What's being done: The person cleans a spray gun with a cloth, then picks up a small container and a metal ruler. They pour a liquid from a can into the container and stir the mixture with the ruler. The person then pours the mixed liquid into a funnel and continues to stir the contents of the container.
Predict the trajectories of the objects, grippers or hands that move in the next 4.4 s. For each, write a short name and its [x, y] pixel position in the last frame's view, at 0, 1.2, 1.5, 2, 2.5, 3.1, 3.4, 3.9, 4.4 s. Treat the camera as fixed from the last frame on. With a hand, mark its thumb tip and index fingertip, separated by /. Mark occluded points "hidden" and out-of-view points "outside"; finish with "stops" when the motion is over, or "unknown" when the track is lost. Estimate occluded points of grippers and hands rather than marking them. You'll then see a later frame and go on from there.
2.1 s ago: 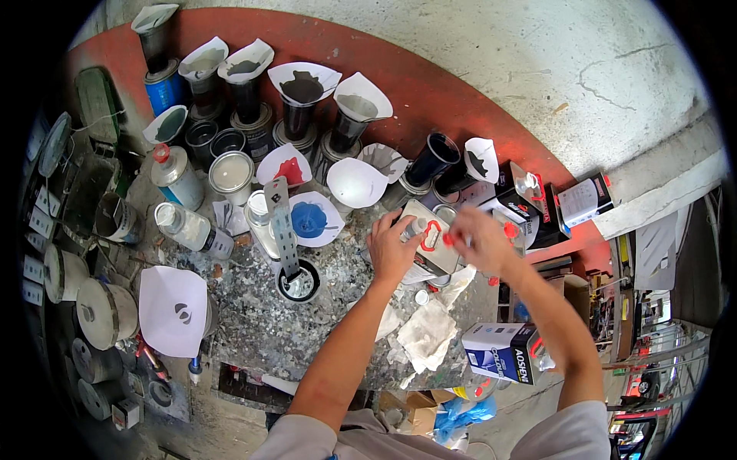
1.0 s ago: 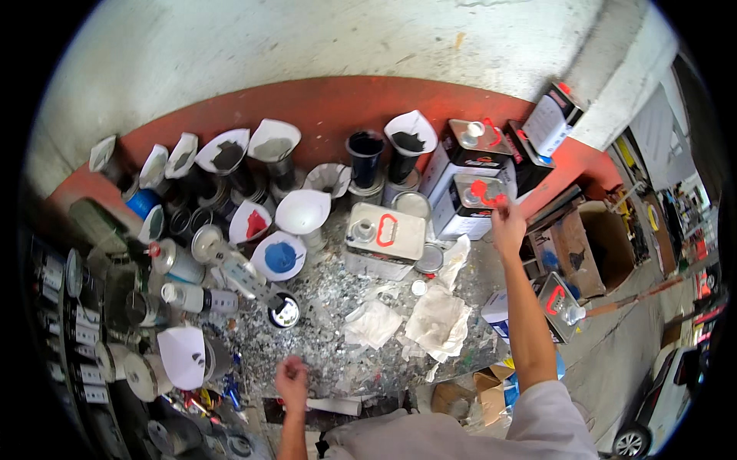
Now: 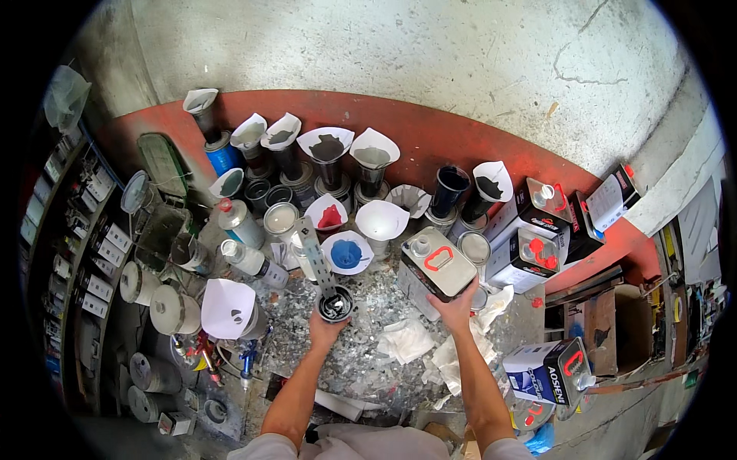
rectangular metal can with red handle: [435, 270] [431, 357] [428, 358] [427, 355] [433, 356] [432, 353] [450, 338] [441, 342] [430, 355]
small mixing cup of black paint: [335, 305] [339, 358] [337, 358] [334, 357] [337, 355] [334, 354] [326, 352] [327, 352] [336, 355]
metal mixing ruler: [316, 256] [347, 281] [349, 277] [352, 270] [358, 268] [349, 267] [334, 264] [334, 264] [355, 264]
left hand: [349, 320]/[331, 302] [365, 363]/[347, 331] [367, 363]/[348, 328] [367, 364]/[350, 323] [369, 363]/[351, 320] [368, 361]/[349, 317] [361, 361]/[340, 315] [360, 359]/[340, 316] [371, 361]/[351, 318]
right hand: [428, 296]/[470, 269] [443, 392]/[473, 350] [442, 392]/[469, 350] [442, 389]/[469, 348] [439, 390]/[460, 352] [445, 387]/[480, 341] [450, 375]/[503, 327] [443, 383]/[489, 332] [439, 391]/[453, 351]

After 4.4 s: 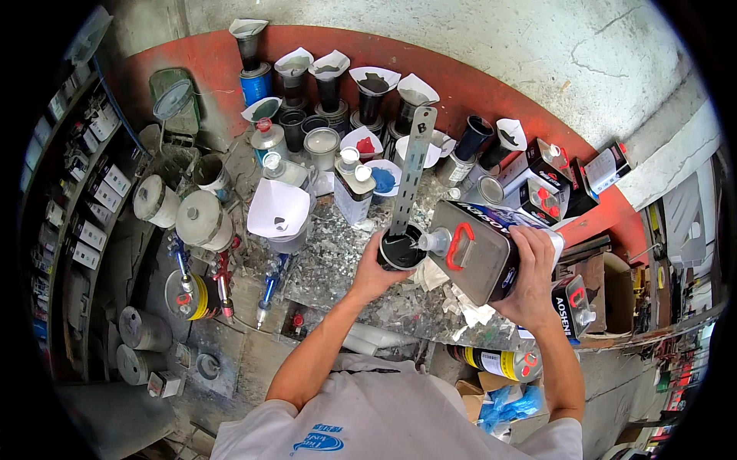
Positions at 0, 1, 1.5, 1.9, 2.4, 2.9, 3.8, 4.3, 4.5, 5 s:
rectangular metal can with red handle: [484, 250] [470, 247] [473, 247] [474, 248] [474, 246] [473, 247] [476, 241] [478, 203] [465, 190] [460, 194]
small mixing cup of black paint: [402, 248] [403, 247] [403, 247] [403, 248] [404, 247] [405, 248] [405, 248] [381, 258] [371, 261] [370, 269]
metal mixing ruler: [413, 172] [415, 170] [414, 170] [414, 170] [414, 169] [414, 169] [415, 170] [369, 180] [346, 181] [341, 186]
left hand: [414, 272]/[396, 230] [417, 274]/[397, 226] [416, 272]/[399, 230] [417, 274]/[397, 227] [418, 272]/[399, 230] [417, 272]/[399, 231] [418, 273]/[400, 231] [400, 281]/[374, 239] [393, 282]/[361, 240] [393, 292]/[362, 246]
right hand: [487, 290]/[515, 230] [494, 287]/[517, 228] [495, 287]/[518, 228] [495, 287]/[519, 228] [495, 287]/[519, 228] [496, 287]/[520, 228] [497, 286]/[529, 226] [467, 234]/[507, 216] [452, 217]/[491, 206] [468, 228]/[506, 221]

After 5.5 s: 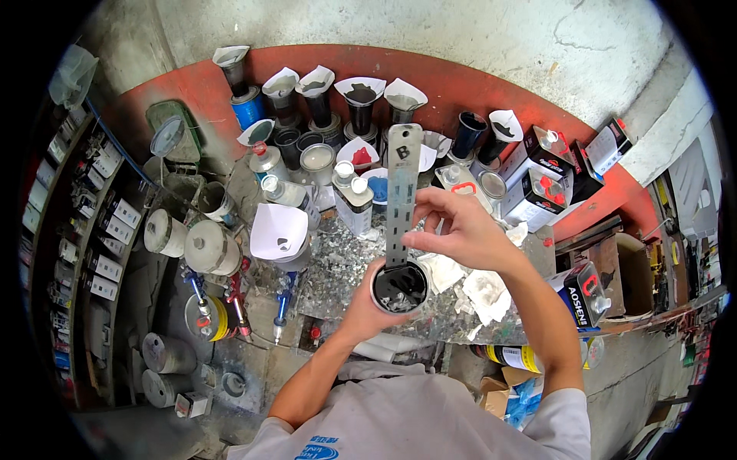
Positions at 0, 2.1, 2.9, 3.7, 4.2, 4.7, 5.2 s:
small mixing cup of black paint: [400, 287] [409, 272] [412, 275] [413, 275] [406, 268] [412, 278] [407, 274]
metal mixing ruler: [402, 195] [471, 249] [484, 218] [504, 207] [473, 242] [492, 213] [471, 257]
left hand: [416, 314]/[394, 259] [427, 302]/[409, 247] [429, 302]/[411, 247] [432, 304]/[413, 248] [426, 297]/[406, 242] stops
right hand: [413, 240]/[411, 211] [445, 270]/[449, 263] [453, 246]/[459, 236] [461, 239]/[469, 228] [443, 267]/[448, 259] [453, 245]/[456, 233] [441, 279]/[443, 269]

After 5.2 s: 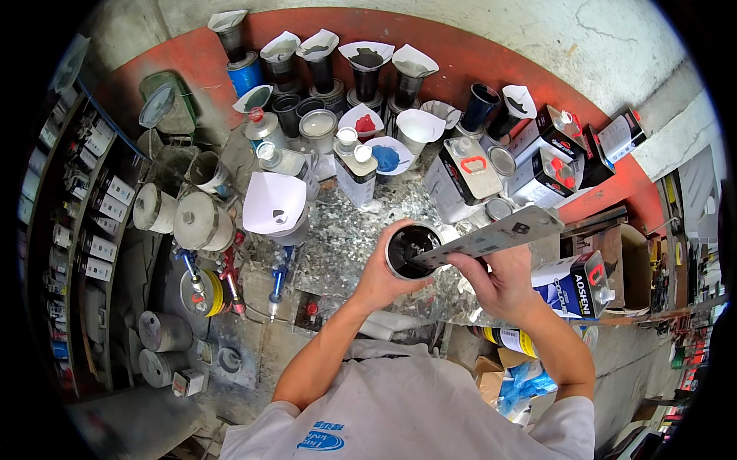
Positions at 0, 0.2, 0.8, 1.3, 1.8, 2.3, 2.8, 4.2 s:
metal mixing ruler: [488, 238] [518, 214] [496, 227] [527, 192] [499, 223] [510, 197] [518, 204] [490, 211]
right hand: [454, 260]/[457, 249] [469, 243]/[475, 232] [463, 248]/[469, 241] [481, 215]/[490, 212] [463, 244]/[471, 244] [478, 220]/[485, 215] [478, 227]/[486, 222] [461, 233]/[468, 230]

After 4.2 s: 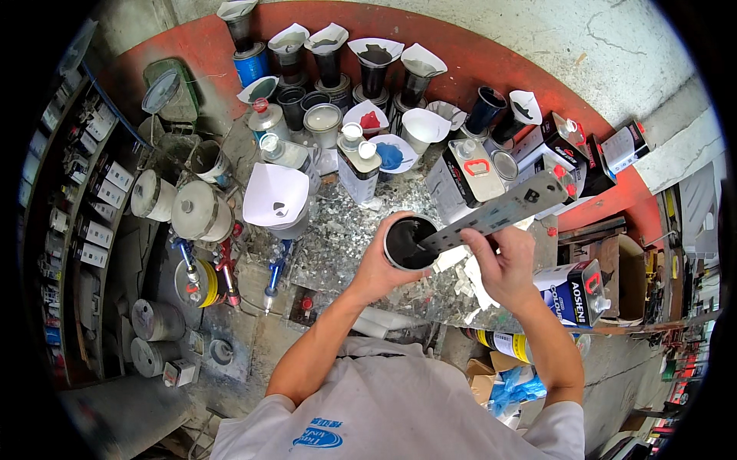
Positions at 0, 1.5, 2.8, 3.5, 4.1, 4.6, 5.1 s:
metal mixing ruler: [493, 214] [510, 192] [518, 210] [499, 223] [501, 197] [542, 164] [492, 212]
right hand: [463, 235]/[470, 233] [475, 216]/[483, 214] [471, 239]/[478, 230] [460, 248]/[466, 239] [470, 221]/[478, 220] [488, 198]/[494, 186] [458, 240]/[468, 236]

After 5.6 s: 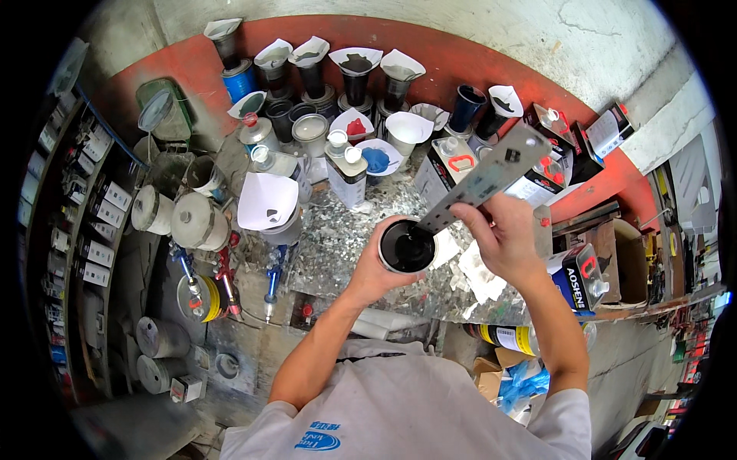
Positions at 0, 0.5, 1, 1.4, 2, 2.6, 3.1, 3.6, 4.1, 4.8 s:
small mixing cup of black paint: [407, 246] [400, 250] [401, 249] [402, 252] [339, 265] [246, 237] [225, 228] [220, 220] [219, 218] [230, 217]
metal mixing ruler: [483, 181] [501, 188] [472, 215] [510, 173] [393, 170] [217, 131] [197, 99] [235, 80] [318, 70] [312, 114]
left hand: [424, 278]/[407, 221] [421, 280]/[400, 224] [422, 280]/[401, 223] [421, 284]/[402, 226] [368, 292]/[331, 234] [282, 259]/[234, 209] [258, 247]/[215, 202] [251, 237]/[213, 197] [248, 233]/[211, 197] [253, 236]/[220, 201]
right hand: [454, 213]/[460, 204] [454, 224]/[463, 215] [443, 242]/[453, 240] [461, 210]/[468, 199] [353, 228]/[354, 209] [214, 193]/[219, 175] [188, 152]/[196, 134] [239, 42]/[239, 28] [333, 39]/[330, 23] [300, 130]/[299, 108]

